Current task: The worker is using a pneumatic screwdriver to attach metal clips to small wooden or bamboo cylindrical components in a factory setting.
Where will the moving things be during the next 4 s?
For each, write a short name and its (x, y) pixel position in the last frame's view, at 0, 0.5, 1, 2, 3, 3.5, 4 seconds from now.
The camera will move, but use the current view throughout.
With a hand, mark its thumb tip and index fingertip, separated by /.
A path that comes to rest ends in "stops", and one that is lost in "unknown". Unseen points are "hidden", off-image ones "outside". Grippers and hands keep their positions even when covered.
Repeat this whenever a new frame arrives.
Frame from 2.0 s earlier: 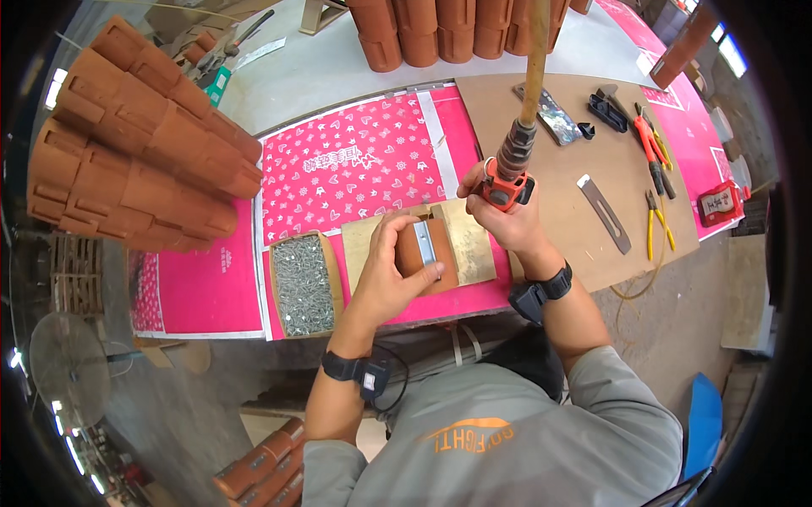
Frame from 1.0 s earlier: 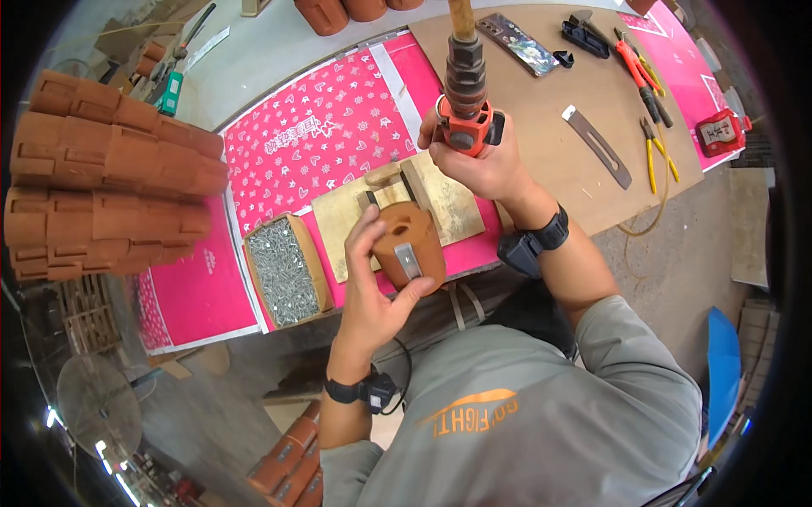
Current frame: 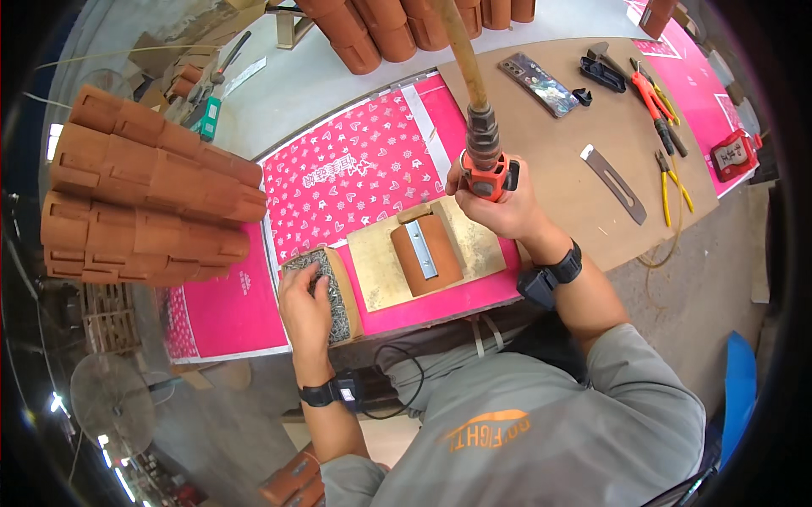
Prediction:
orange pneumatic screwdriver: (486, 175) (487, 172) (491, 145) (449, 161) (424, 170) (420, 187) (459, 143)
left hand: (321, 279)/(314, 268) (316, 277)/(308, 272) (424, 265)/(425, 253) (430, 245)/(422, 235) (429, 240)/(422, 224) (477, 268)/(397, 214) (464, 278)/(417, 206)
right hand: (462, 196)/(454, 176) (462, 193)/(454, 172) (432, 198)/(401, 155) (400, 202)/(385, 172) (392, 203)/(377, 183) (382, 222)/(376, 207) (425, 176)/(416, 149)

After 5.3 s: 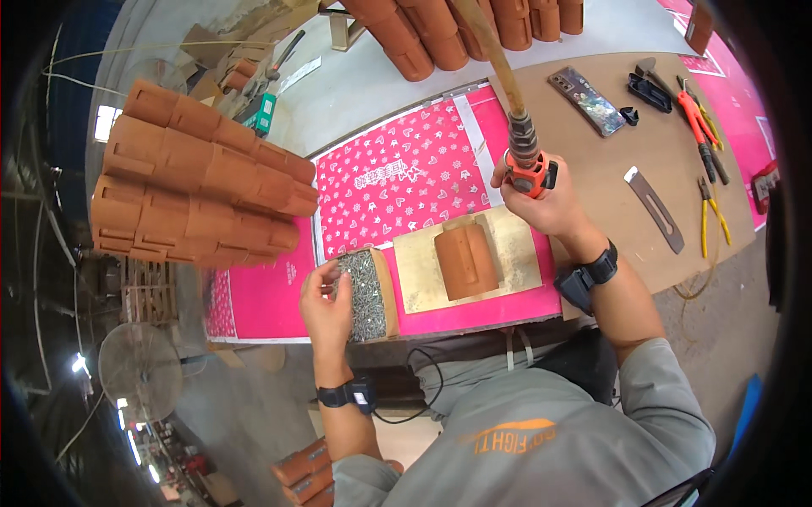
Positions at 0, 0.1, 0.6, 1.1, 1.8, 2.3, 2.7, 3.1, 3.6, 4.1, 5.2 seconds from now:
orange pneumatic screwdriver: (528, 175) (526, 173) (544, 168) (539, 179) (528, 169) (528, 169) (526, 166) (529, 167) (532, 170) stops
silver metal clip: hidden hidden hidden (470, 108) (444, 206) (446, 218) (455, 226) (463, 256) stops
left hand: (346, 272)/(336, 260) (353, 254)/(343, 239) (460, 124)/(456, 99) (464, 121)/(461, 110) (447, 203)/(444, 178) (448, 215)/(440, 187) (456, 227)/(454, 200) (462, 256)/(458, 228) (461, 245)/(458, 228) (460, 241)/(459, 227) (366, 294)/(361, 292)
right hand: (507, 192)/(500, 173) (507, 193)/(502, 173) (518, 182)/(519, 168) (513, 190)/(517, 175) (511, 181)/(510, 168) (504, 183)/(509, 167) (510, 180)/(508, 164) (511, 181)/(509, 167) stops

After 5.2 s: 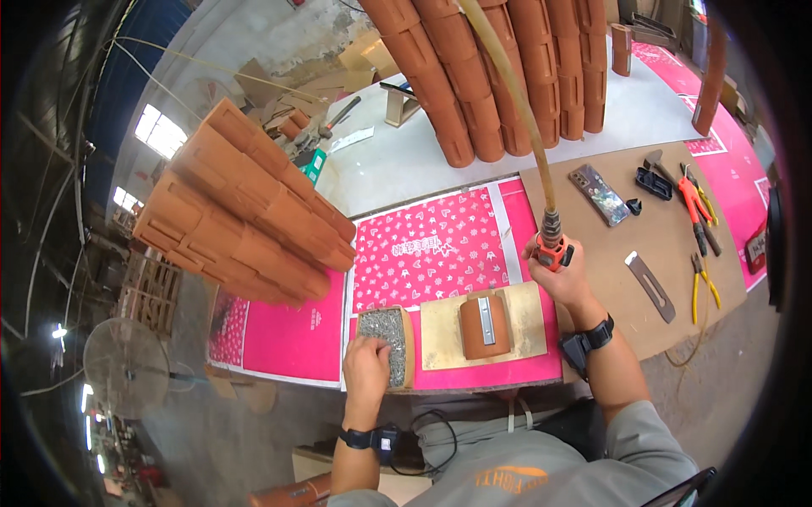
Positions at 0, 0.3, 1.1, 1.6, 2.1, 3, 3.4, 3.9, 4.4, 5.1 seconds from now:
orange pneumatic screwdriver: (551, 252) (552, 253) (554, 256) (511, 283) (526, 290) (525, 277) (526, 286) (530, 287) (534, 292) (533, 295)
left hand: (387, 349)/(383, 347) (377, 343)/(372, 341) (467, 347)/(473, 340) (489, 355)/(490, 349) (494, 355)/(490, 351) (496, 333)/(492, 325) (496, 338)/(489, 322) (496, 337)/(485, 318) (494, 335)/(490, 326) (515, 357)/(481, 304)
right hand: (534, 262)/(532, 252) (533, 261)/(532, 251) (520, 275)/(517, 263) (473, 307)/(465, 285) (486, 317)/(478, 291) (488, 297)/(485, 279) (490, 304)/(488, 291) (498, 307)/(491, 291) (503, 311)/(497, 289) (500, 313)/(492, 293)

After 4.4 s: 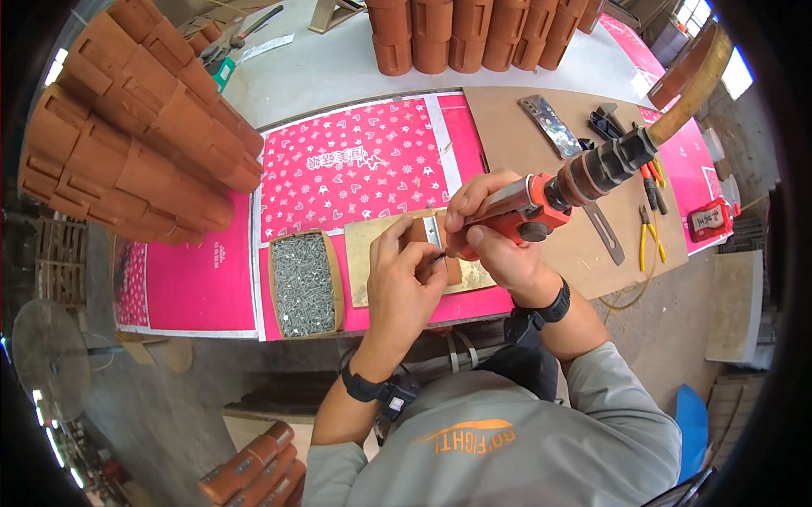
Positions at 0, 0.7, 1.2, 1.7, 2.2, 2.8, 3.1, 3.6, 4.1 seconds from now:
orange pneumatic screwdriver: (513, 213) (511, 216) (502, 225) (527, 193) (523, 203) (560, 180) (561, 184) (560, 190) (537, 178)
left hand: (440, 264)/(435, 253) (462, 290)/(424, 227) (463, 286)/(403, 223) (311, 280)/(301, 271) (304, 277)/(299, 275) (421, 276)/(421, 260) (441, 277)/(440, 270) (448, 278)/(440, 274) (444, 245)/(437, 236)
right hand: (470, 234)/(468, 205) (465, 236)/(461, 210) (451, 249)/(459, 227) (480, 216)/(481, 191) (481, 222)/(479, 193) (510, 198)/(500, 160) (510, 210)/(495, 164) (506, 217)/(496, 173) (481, 194)/(478, 157)

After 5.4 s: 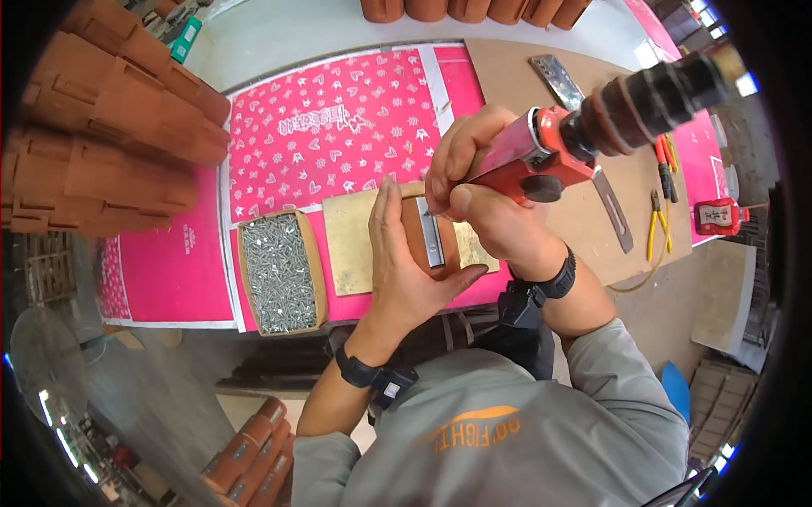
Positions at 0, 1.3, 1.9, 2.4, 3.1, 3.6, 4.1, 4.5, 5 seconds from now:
orange pneumatic screwdriver: (527, 158) (497, 138) (525, 141) (557, 88) (542, 92) (525, 135) (503, 131) (473, 139) (480, 145)
brown grooved cylinder: (428, 236) (414, 307) (411, 323) (307, 447) (313, 449) (315, 438) (311, 442) (302, 484) (302, 484)
silver metal clip: (430, 232) (427, 285) hidden hidden hidden hidden hidden hidden hidden
left hand: (478, 271)/(393, 185) (424, 320)/(368, 288) (432, 328)/(373, 279) (372, 378)/(300, 362) (315, 431)/(309, 443) (305, 423)/(298, 429) (308, 422)/(300, 429) (285, 373)/(250, 374) (333, 293)/(248, 281)
right hand: (448, 198)/(462, 163) (508, 163)/(516, 144) (513, 160)/(516, 137) (532, 110)/(534, 94) (517, 128)/(517, 111) (506, 170)/(511, 149) (483, 176)/(492, 141) (463, 197)/(473, 155) (467, 204)/(479, 162)

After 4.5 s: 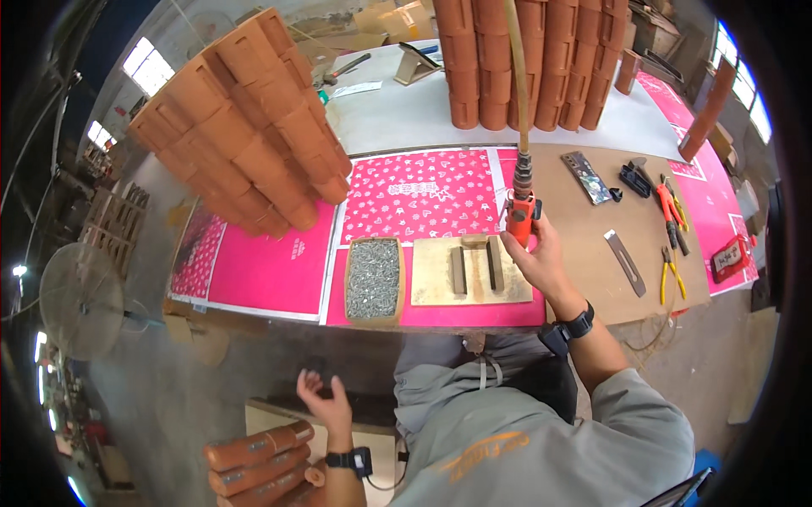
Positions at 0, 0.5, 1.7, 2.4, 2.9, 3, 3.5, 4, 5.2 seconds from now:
orange pneumatic screwdriver: (520, 217) (521, 226) (466, 187) stops
orange air blow gun: (667, 204) (667, 204) (667, 204) (670, 210) (714, 208) (722, 211) (632, 219) (591, 228) (576, 264)
left hand: (335, 381)/(305, 372) (404, 307)/(344, 280) (290, 286)/(281, 280) (288, 289)/(281, 282) (288, 298)/(282, 289) (288, 297)/(282, 288) (287, 295)/(281, 286) (287, 295)/(280, 286) (324, 267)/(307, 254)
right hand: (505, 237)/(512, 209) (507, 241)/(516, 214) (532, 283)/(537, 268) (666, 238)/(681, 230) (699, 249)/(709, 239) (702, 248)/(718, 234) (649, 277)/(639, 235) (604, 252)/(591, 250) (571, 297)/(569, 273)

